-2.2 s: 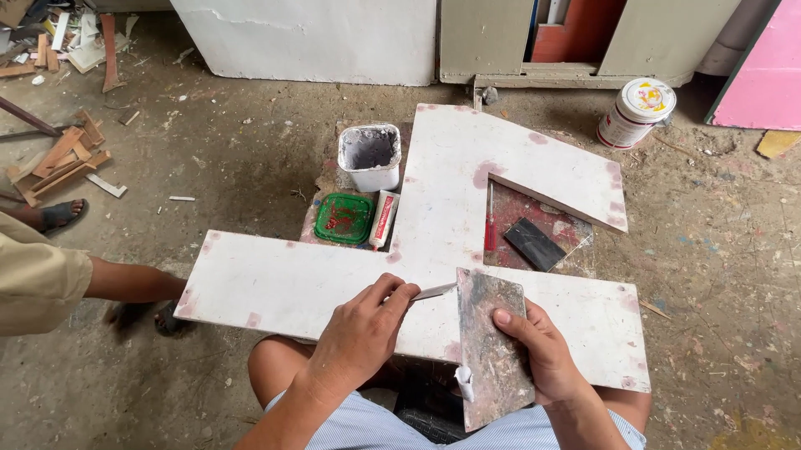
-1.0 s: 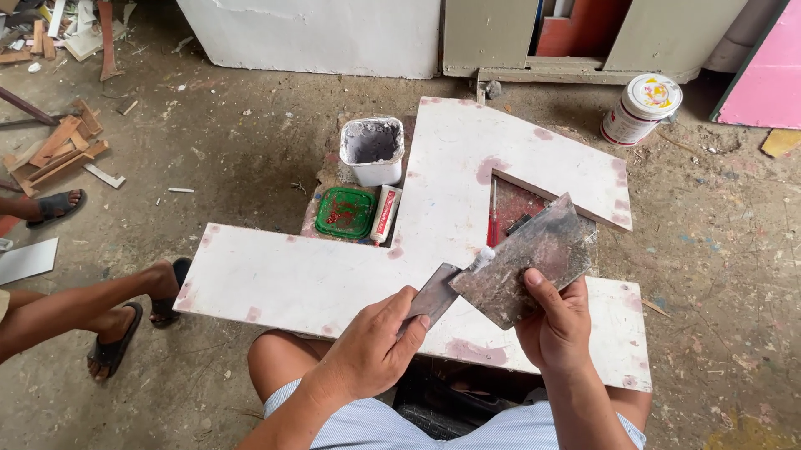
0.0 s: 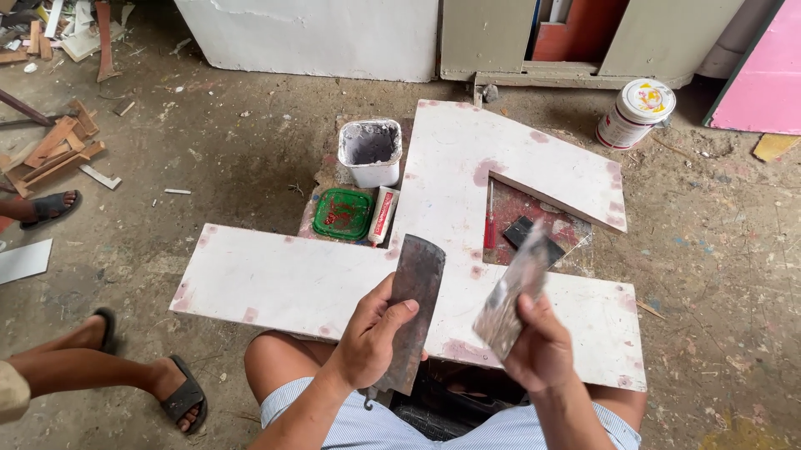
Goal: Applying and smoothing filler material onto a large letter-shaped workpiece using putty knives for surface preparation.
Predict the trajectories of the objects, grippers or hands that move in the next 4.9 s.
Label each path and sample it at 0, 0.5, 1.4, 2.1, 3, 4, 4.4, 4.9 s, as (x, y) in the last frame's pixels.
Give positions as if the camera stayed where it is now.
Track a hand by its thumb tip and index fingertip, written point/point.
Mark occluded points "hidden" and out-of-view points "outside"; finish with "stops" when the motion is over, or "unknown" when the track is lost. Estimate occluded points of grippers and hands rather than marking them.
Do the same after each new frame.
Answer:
narrow metal putty blade with hooked end: (411, 312) (430, 308) (404, 342) (410, 308) (431, 291) (412, 290) (404, 286) (389, 266)
wide rectangular metal scraper: (516, 292) (471, 343) (513, 268) (537, 272) (514, 274) (452, 279) (442, 296) (488, 280)
left hand: (415, 302)/(435, 279) (429, 311)/(430, 311) (418, 308)/(413, 355) (402, 277)/(416, 277) (412, 272)/(415, 302) (386, 272)/(398, 293) (376, 269)/(391, 287) (368, 262)/(380, 288)
right hand: (518, 306)/(514, 280) (477, 349)/(457, 317) (516, 277)/(501, 253) (547, 281)/(538, 250) (519, 292)/(524, 268) (448, 293)/(448, 299) (436, 308)/(451, 321) (489, 272)/(483, 270)

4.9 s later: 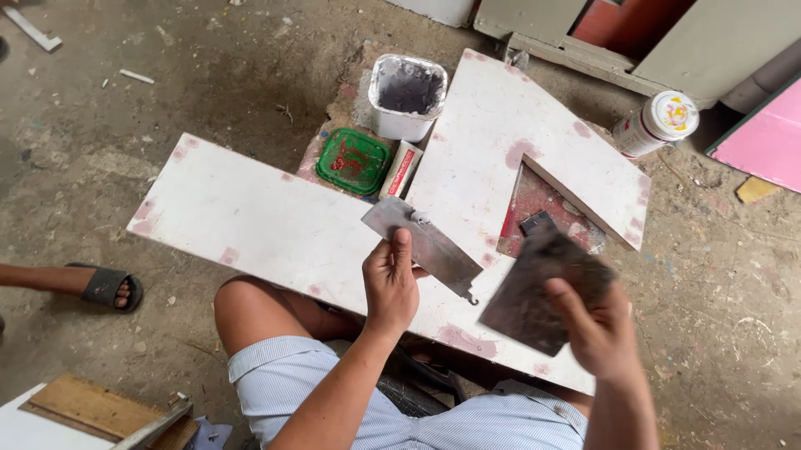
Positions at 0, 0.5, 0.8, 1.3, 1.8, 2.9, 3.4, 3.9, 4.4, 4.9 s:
narrow metal putty blade with hooked end: (425, 245) (452, 261) (459, 286) (445, 290) (463, 271) (450, 341) (449, 273) (448, 258) (456, 290) (464, 282)
wide rectangular metal scraper: (546, 291) (502, 295) (504, 296) (576, 254) (544, 267) (508, 273) (521, 354) (509, 287) (569, 260) (524, 271)
left hand: (404, 236)/(409, 268) (458, 276)/(456, 289) (461, 285)/(444, 305) (427, 252)/(424, 296) (442, 238)/(446, 266) (486, 291)/(510, 283) (418, 224)/(444, 242) (435, 253)/(447, 236) (425, 258)/(435, 283) (442, 245)/(435, 279)
right hand: (551, 284)/(539, 278) (506, 286)/(520, 302) (512, 287)/(530, 299) (605, 271)/(612, 250) (553, 288)/(565, 251) (514, 264)/(510, 249) (529, 332)/(519, 318) (511, 282)/(517, 281) (590, 274)/(593, 260) (530, 289)/(519, 263)

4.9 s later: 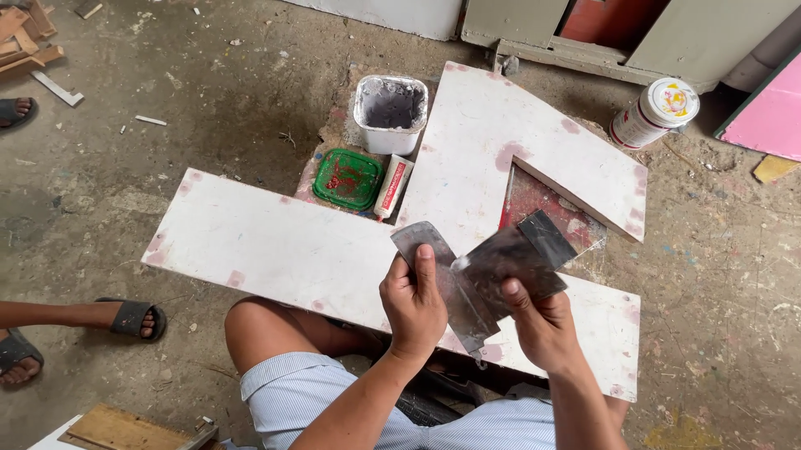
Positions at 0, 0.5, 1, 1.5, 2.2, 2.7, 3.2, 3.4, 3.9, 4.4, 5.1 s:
narrow metal putty blade with hooked end: (448, 285) (446, 312) (448, 290) (396, 265) (329, 238) (321, 237) (316, 238) (315, 238) (320, 240) stops
wide rectangular metal scraper: (507, 270) (552, 255) (545, 259) (487, 312) (392, 197) (347, 173) (352, 207) (347, 209) (339, 214) (363, 203) (352, 181)
left hand: (423, 251)/(421, 285) (425, 251)/(436, 280) (412, 247)/(411, 283) (356, 230)/(375, 241) (311, 201)/(323, 217) (310, 199)/(316, 215) (304, 198)/(313, 221) (302, 196)/(313, 223) (309, 202)/(317, 228) (306, 206)/(316, 220) (308, 207)/(318, 218)
right hand: (513, 287)/(501, 262) (569, 267)/(571, 239) (563, 276)/(571, 246) (501, 316)/(487, 318) (403, 210)/(382, 187) (359, 187)/(342, 169) (360, 217)/(341, 198) (356, 219)/(339, 201) (348, 229)/(325, 207) (375, 221)/(351, 202) (363, 191)/(344, 182)

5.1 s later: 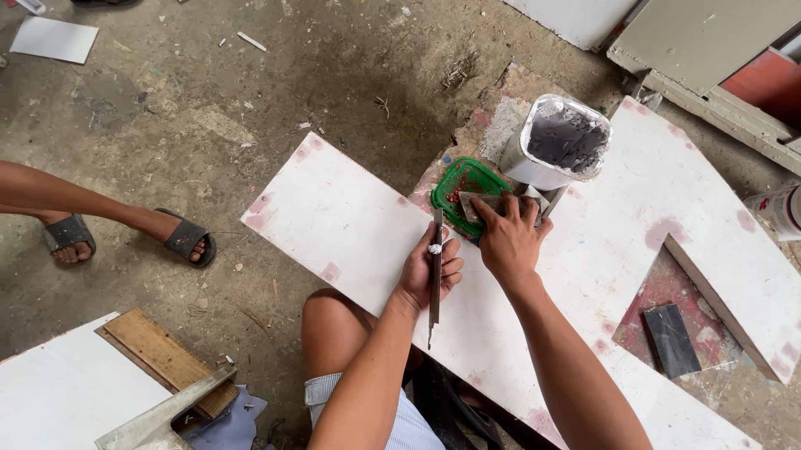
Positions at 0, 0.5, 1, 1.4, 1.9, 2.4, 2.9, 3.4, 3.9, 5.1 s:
narrow metal putty blade with hooked end: (436, 267) (435, 269) (456, 275) (555, 352) (576, 397) (636, 413) outside outside (616, 448) outside
wide rectangular metal scraper: (486, 207) (488, 212) (537, 268) (609, 352) (684, 433) outside outside outside outside outside
left hand: (432, 224)/(441, 241) (433, 223)/(442, 240) (445, 232)/(455, 243) (521, 302)/(527, 305) (547, 349)/(552, 345) (586, 403)/(599, 391) outside (603, 419)/(597, 443) (603, 431)/(578, 447) (602, 439)/(581, 449)
right hand: (495, 225)/(474, 204) (502, 234)/(482, 207) (540, 278)/(531, 251) (609, 366)/(596, 336) (694, 449)/(673, 412) outside outside/(678, 423) outside outside outside

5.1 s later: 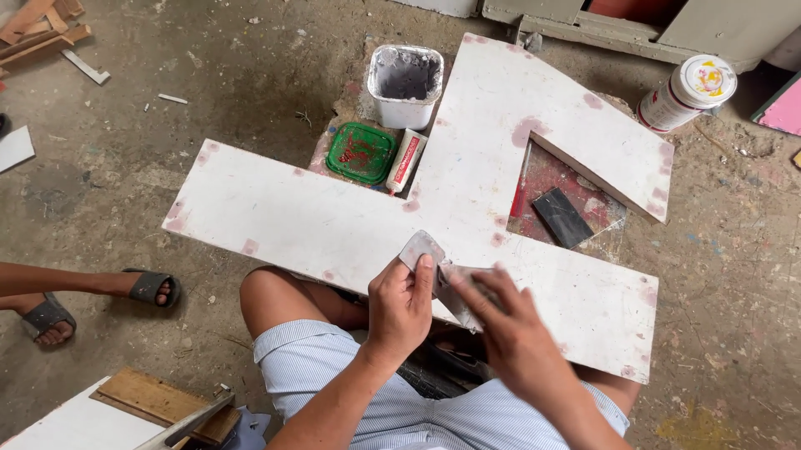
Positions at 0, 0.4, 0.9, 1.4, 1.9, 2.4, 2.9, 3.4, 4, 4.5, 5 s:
narrow metal putty blade with hooked end: (441, 275) (440, 279) (444, 274) (448, 250) (450, 255) (446, 253) (442, 262) (452, 260) (464, 283) (463, 286) (452, 282)
wide rectangular metal scraper: (471, 285) (486, 298) (496, 289) (495, 279) (511, 282) (494, 278) (499, 284) (498, 278) (522, 280) (521, 281) (538, 283)
left hand: (424, 260)/(422, 280) (426, 261)/(422, 283) (427, 262)/(426, 282) (432, 242)/(436, 257) (437, 247)/(441, 255) (429, 244)/(433, 259) (425, 249)/(428, 267) (435, 246)/(441, 260) (440, 247)/(451, 265) (433, 244)/(431, 279) (421, 240)/(425, 268)
right hand: (486, 321)/(456, 279) (485, 333)/(457, 293) (508, 318)/(472, 282) (503, 313)/(470, 274) (516, 304)/(486, 266) (495, 311)/(471, 272) (515, 312)/(480, 279) (508, 314)/(475, 277) (543, 314)/(505, 286) (513, 327)/(492, 288) (519, 332)/(500, 291)

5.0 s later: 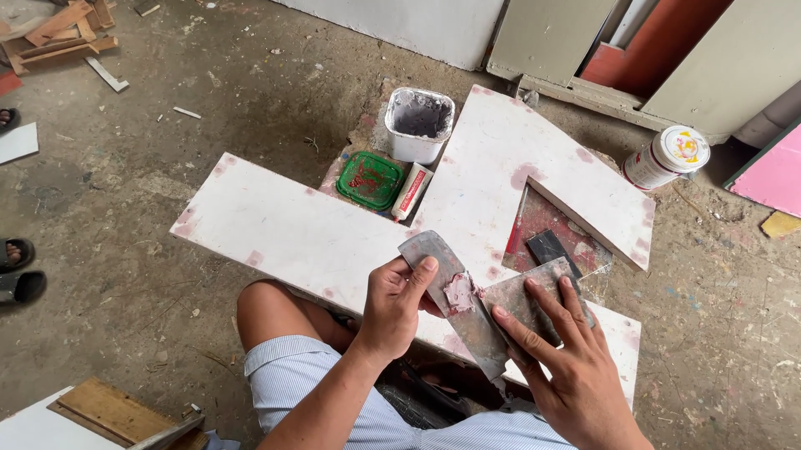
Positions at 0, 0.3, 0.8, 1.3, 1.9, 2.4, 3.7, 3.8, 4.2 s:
narrow metal putty blade with hooked end: (458, 300) (457, 301) (458, 297) (468, 302) (461, 300) (463, 303) (461, 274) (460, 257) (476, 262)
wide rectangular metal scraper: (536, 307) (539, 308) (568, 304) (539, 312) (555, 300) (523, 323) (534, 356) (570, 331) (529, 317)
left hand: (432, 259)/(433, 286) (430, 259)/(432, 284) (423, 249)/(430, 275) (447, 259)/(440, 287) (426, 255)/(412, 290) (432, 259)/(417, 293) (425, 246)/(436, 259) (417, 245)/(430, 248) (444, 266)/(445, 246)
right hand: (516, 354)/(501, 312) (517, 358)/(500, 316) (566, 338)/(549, 298) (573, 325)/(558, 292) (599, 312)/(586, 289) (554, 323)/(527, 289) (554, 331)/(550, 324) (587, 318)/(584, 316) (559, 306)/(560, 289)

